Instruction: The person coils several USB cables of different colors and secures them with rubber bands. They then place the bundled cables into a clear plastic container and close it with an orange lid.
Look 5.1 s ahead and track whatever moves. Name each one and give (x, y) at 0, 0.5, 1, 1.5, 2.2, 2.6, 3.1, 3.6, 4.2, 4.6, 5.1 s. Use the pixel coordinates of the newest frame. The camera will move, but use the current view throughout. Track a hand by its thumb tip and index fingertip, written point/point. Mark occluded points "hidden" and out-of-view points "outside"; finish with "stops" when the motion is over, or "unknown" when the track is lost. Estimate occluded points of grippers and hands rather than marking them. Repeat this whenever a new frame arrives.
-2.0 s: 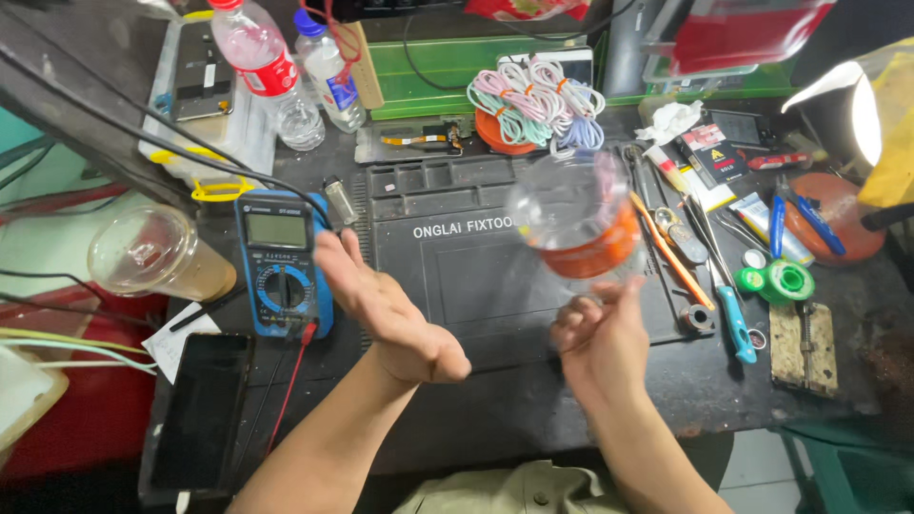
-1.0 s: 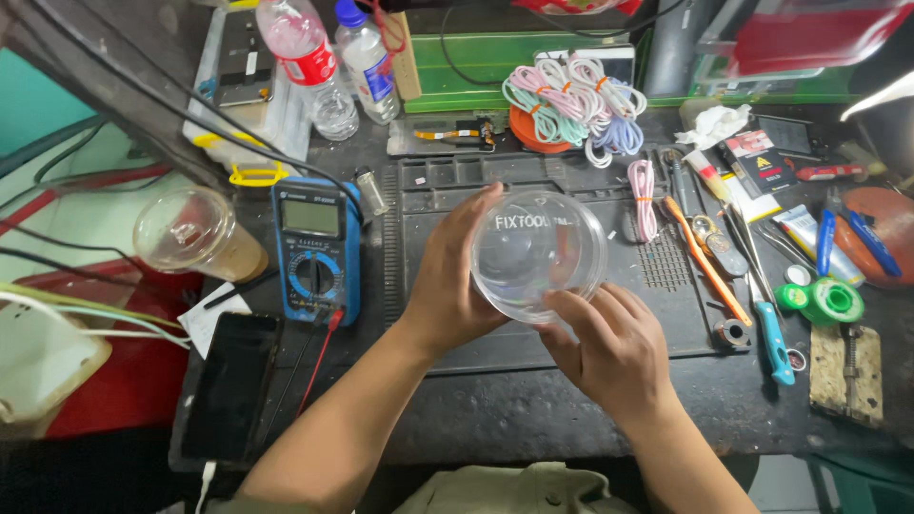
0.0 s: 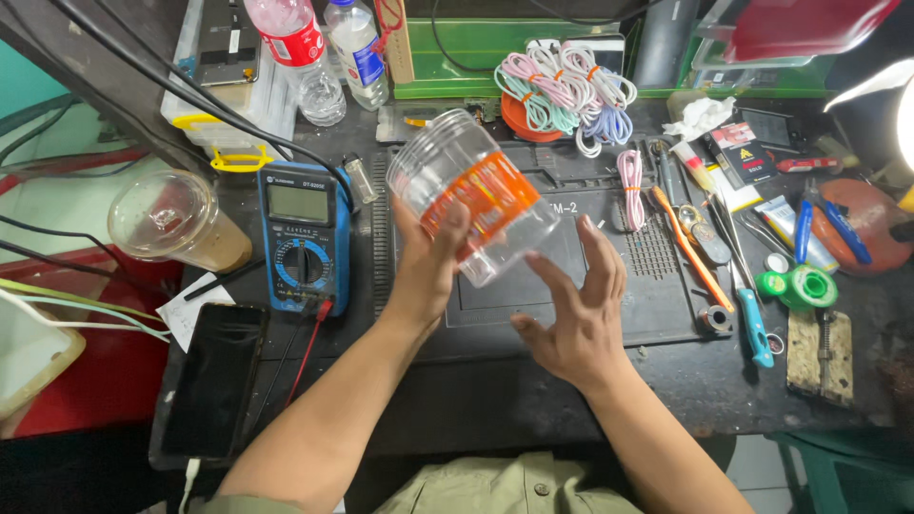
clear plastic jar with orange label: (471, 197) (529, 234) (525, 229) (520, 233) (524, 230) (504, 218) (498, 210) (504, 215) (509, 217) stops
coiled pink USB cable: (631, 187) (631, 187) (634, 182) (627, 182) (618, 176) (582, 204) (505, 229) (509, 226) (514, 223) (516, 236) (512, 234)
coiled white USB cable: (604, 83) (604, 83) (604, 83) (604, 83) (604, 83) (604, 83) (604, 83) (604, 83) (604, 83) (604, 83) (651, 80)
left hand: (472, 205)/(408, 181) (538, 301)/(494, 186) (524, 288)/(483, 179) (520, 300)/(464, 168) (551, 297)/(468, 176) (522, 262)/(453, 176) (494, 235)/(455, 166) (492, 238)/(464, 164) (494, 242)/(471, 165) (516, 250)/(471, 181) (506, 252)/(471, 166)
right hand: (514, 320)/(528, 253) (631, 233)/(644, 230) (619, 206)/(661, 201) (626, 176)/(629, 170) (626, 184)/(627, 179) (611, 228)/(639, 215) (552, 257)/(542, 217) (515, 273)/(514, 250) (524, 296)/(528, 241) (634, 94)/(659, 52) (695, 104)/(689, 91)

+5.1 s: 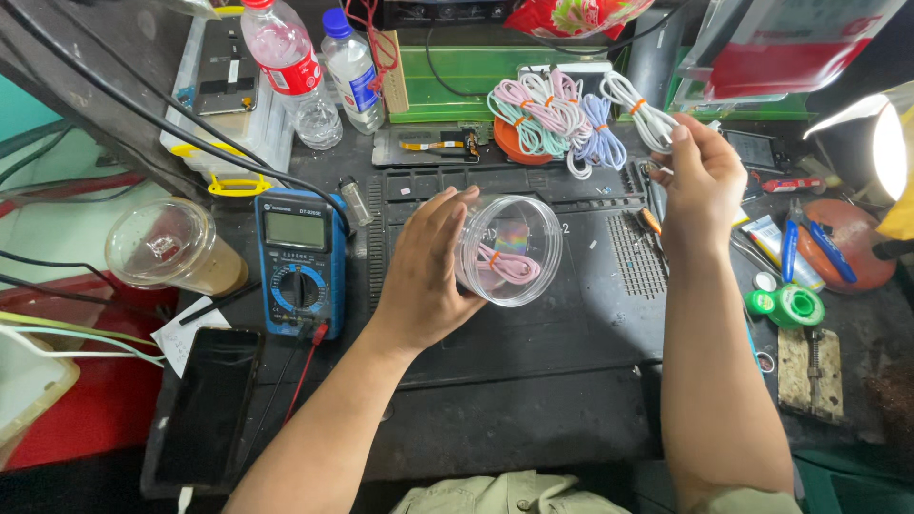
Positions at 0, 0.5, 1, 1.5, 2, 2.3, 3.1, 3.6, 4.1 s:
coiled pink USB cable: (506, 264) (498, 252) (506, 260) (507, 258) (508, 257) (506, 257) (501, 263) (484, 254) hidden
coiled white USB cable: (638, 110) (592, 191) (516, 236) (522, 230) (518, 232) (512, 233) (510, 237) (505, 234) hidden
coiled lavender-blue USB cable: (604, 137) (604, 137) (604, 137) (604, 137) (604, 137) (638, 138) (619, 220) (523, 253) hidden
left hand: (499, 277)/(465, 198) (495, 264)/(445, 193) (490, 267)/(464, 206) (481, 273)/(465, 201) (479, 271)/(455, 189) (478, 273)/(450, 189) (487, 272)/(454, 195) (484, 273)/(459, 195) (487, 271)/(480, 204)
right hand: (681, 134)/(675, 121) (654, 211)/(650, 201) (536, 251)/(527, 254) (532, 296)/(525, 256) (621, 131)/(628, 126) (644, 147)/(643, 135) (578, 237)/(587, 214) (508, 269)/(509, 261) (504, 259)/(505, 256)

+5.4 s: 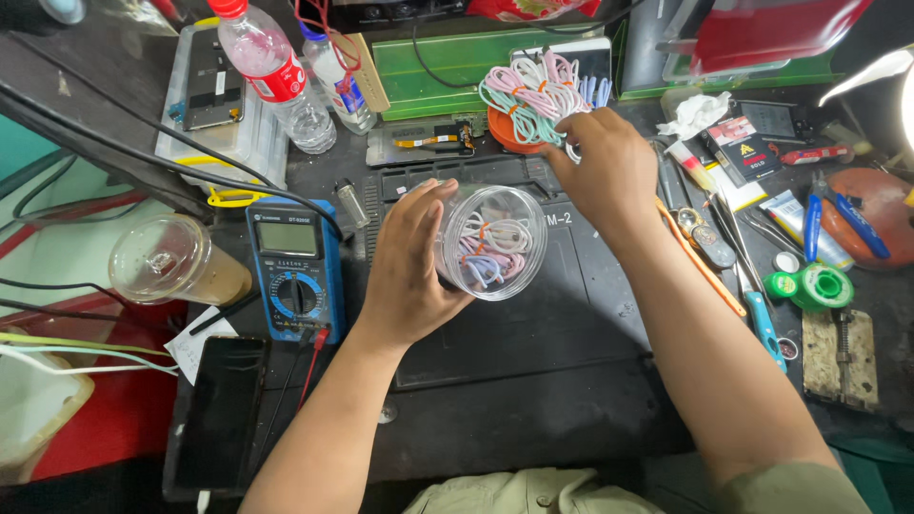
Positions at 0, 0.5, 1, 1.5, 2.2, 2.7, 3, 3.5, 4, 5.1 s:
clear plastic jar with orange label: (488, 243) (486, 252) (493, 257) (495, 253) (492, 250) (492, 235) (489, 241) (483, 239) (515, 270) (516, 275)
coiled pink USB cable: (493, 260) (480, 264) (494, 274) (501, 269) (498, 269) hidden hidden hidden (527, 281) hidden
coiled white USB cable: (500, 236) (495, 247) (501, 253) (512, 250) (503, 244) (510, 237) (514, 233) (517, 230) (532, 255) hidden
coiled lavender-blue USB cable: (481, 268) (456, 292) (457, 300) (487, 281) (477, 272) (486, 250) (491, 236) (497, 239) (526, 294) (522, 304)
coiled mint-green USB cable: (520, 111) (520, 111) (542, 124) (620, 187) (631, 227) (489, 269) (480, 268) (476, 270) (505, 299) (500, 306)
coiled white USB cable: hidden hidden hidden (554, 94) (554, 94) (554, 94) (554, 94) (554, 94) (554, 94) (602, 302)
left hand: (489, 266)/(440, 198) (488, 277)/(433, 218) (500, 283)/(444, 206) (504, 283)/(443, 209) (503, 277)/(439, 218) (490, 269)/(432, 237) (496, 260)/(422, 236) (482, 250)/(414, 227) (515, 293)/(482, 228) (520, 302)/(484, 234)
right hand: (551, 147)/(564, 130) (517, 104)/(528, 109) (542, 129)/(549, 137) (594, 196)/(619, 146) (647, 242)/(680, 204) (472, 283)/(484, 257) (519, 304)/(501, 258) (511, 352)/(483, 307) (607, 115)/(605, 111) (586, 306)/(598, 290)

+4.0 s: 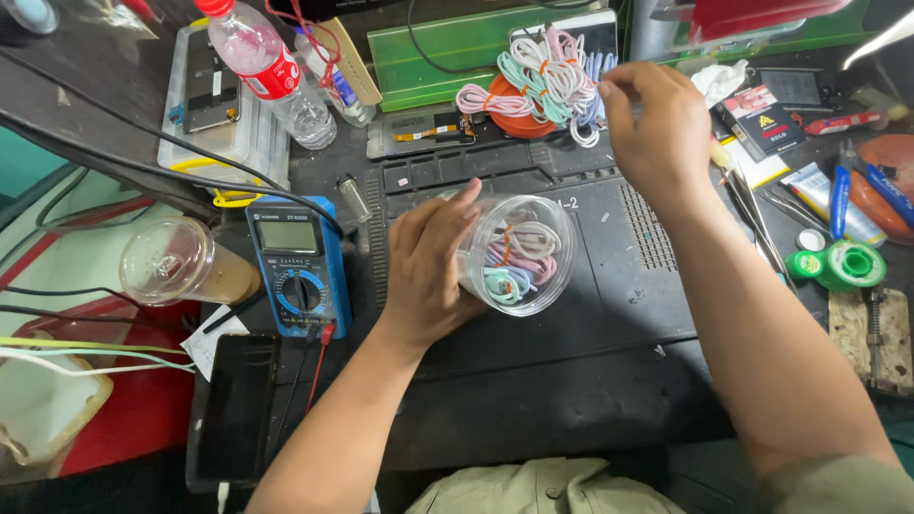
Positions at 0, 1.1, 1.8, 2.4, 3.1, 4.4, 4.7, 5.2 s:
clear plastic jar with orange label: (513, 254) (515, 260) (507, 249) (508, 259) (511, 264) (506, 259) (504, 260) (494, 256)
coiled white USB cable: (548, 69) (596, 284) (494, 265) (513, 235) (507, 241) (488, 243) hidden hidden
coiled pink USB cable: (491, 103) (491, 103) (491, 103) (491, 103) (491, 103) (563, 261) (509, 250) (475, 263)
left hand: (515, 279)/(476, 213) (521, 287)/(479, 218) (496, 278)/(474, 221) (509, 280)/(480, 222) (517, 285)/(477, 221) (515, 296)/(473, 215) stops
right hand: (609, 88)/(607, 84) (586, 289)/(598, 272) (491, 287)/(485, 250) (541, 289)/(486, 252) (577, 245)/(543, 244) (551, 264)/(555, 240) (528, 278)/(516, 254) (521, 259)/(503, 258)

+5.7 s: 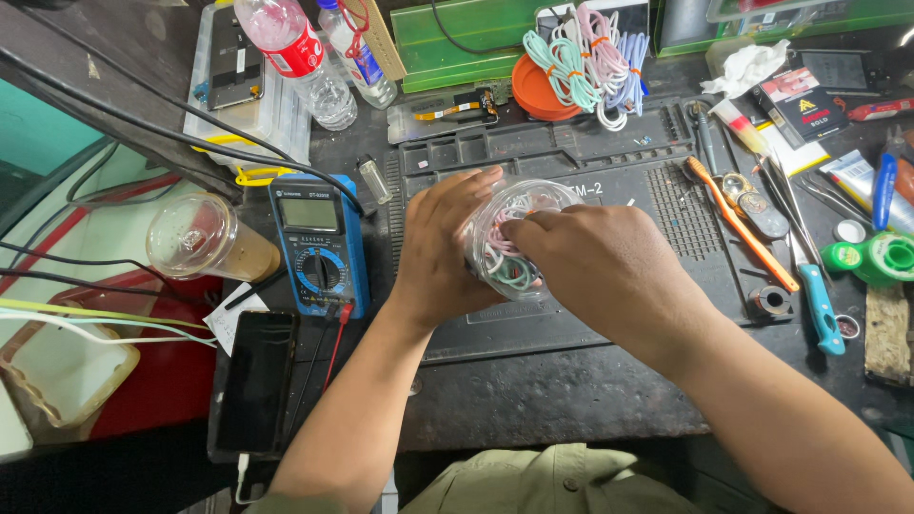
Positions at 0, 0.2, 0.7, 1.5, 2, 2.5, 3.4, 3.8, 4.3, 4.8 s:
coiled mint-green USB cable: (514, 273) (505, 270) (498, 265) (489, 266) (492, 262) (487, 266) (496, 267) stops
coiled mint-green USB cable: (574, 70) (574, 70) (574, 70) (574, 70) (574, 70) (564, 48) (522, 213) stops
coiled lavender-blue USB cable: (633, 71) (633, 71) (633, 71) (633, 71) (633, 71) (633, 71) (633, 71) (633, 71) (633, 71) (669, 66)
left hand: (532, 271)/(491, 195) (532, 276)/(490, 187) (526, 275)/(479, 194) (521, 278)/(473, 195) (527, 272)/(474, 190) (517, 270)/(469, 195) (523, 271)/(480, 194) stops
right hand: (542, 247)/(523, 245) (557, 250)/(523, 234) (710, 121)/(671, 99) (633, 71)/(637, 73) (656, 72)/(646, 64) (563, 90)/(590, 68) (534, 222)/(535, 208) (532, 248)/(530, 225) (667, 59)/(651, 63) (683, 55)/(682, 49)

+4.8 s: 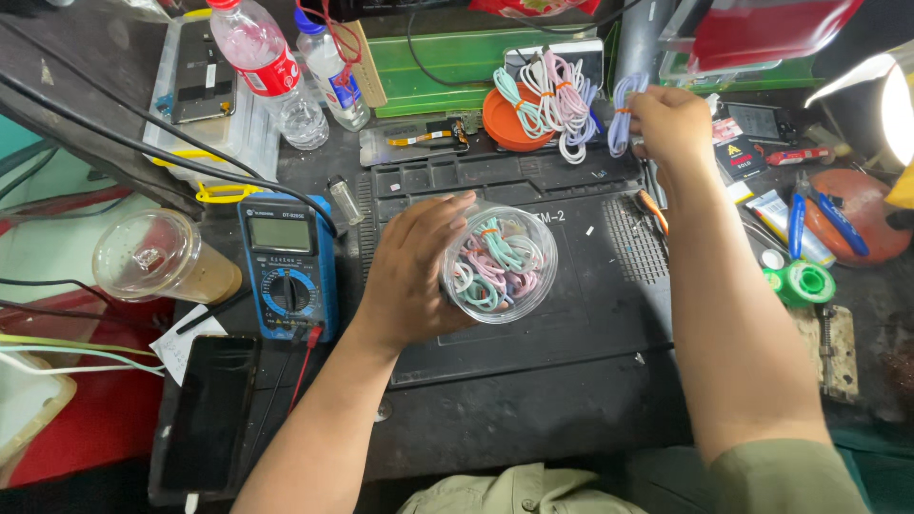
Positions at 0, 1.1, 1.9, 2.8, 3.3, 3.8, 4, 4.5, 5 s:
clear plastic jar with orange label: (497, 264) (492, 255) (500, 265) (494, 265) (505, 269) (514, 268) (517, 267) (518, 273) (497, 259)
coiled mint-green USB cable: (477, 291) (483, 286) (498, 296) hidden hidden hidden hidden (512, 305) (478, 288)
coiled pink USB cable: (486, 266) (490, 263) (505, 273) hidden hidden hidden hidden (524, 292) (489, 267)
coiled mint-green USB cable: (498, 244) (493, 236) (505, 250) hidden hidden hidden hidden (524, 266) (501, 247)
coiled lavender-blue USB cable: (624, 111) (519, 226) hidden hidden hidden hidden hidden hidden (520, 247)
left hand: (504, 303)/(464, 222) (507, 293)/(457, 213) (513, 309)/(484, 223) (520, 301)/(506, 238) (524, 299)/(524, 241) (521, 296)/(521, 239) (513, 307)/(524, 240) (516, 303)/(499, 228) (499, 297)/(469, 207)
right hand: (636, 102)/(634, 97) (531, 253)/(518, 238) (541, 249)/(530, 227) (516, 329)/(536, 313) (516, 335)/(554, 327) (553, 316)/(543, 308) (555, 323)/(570, 329) (585, 325)/(543, 267) (621, 117)/(610, 112)

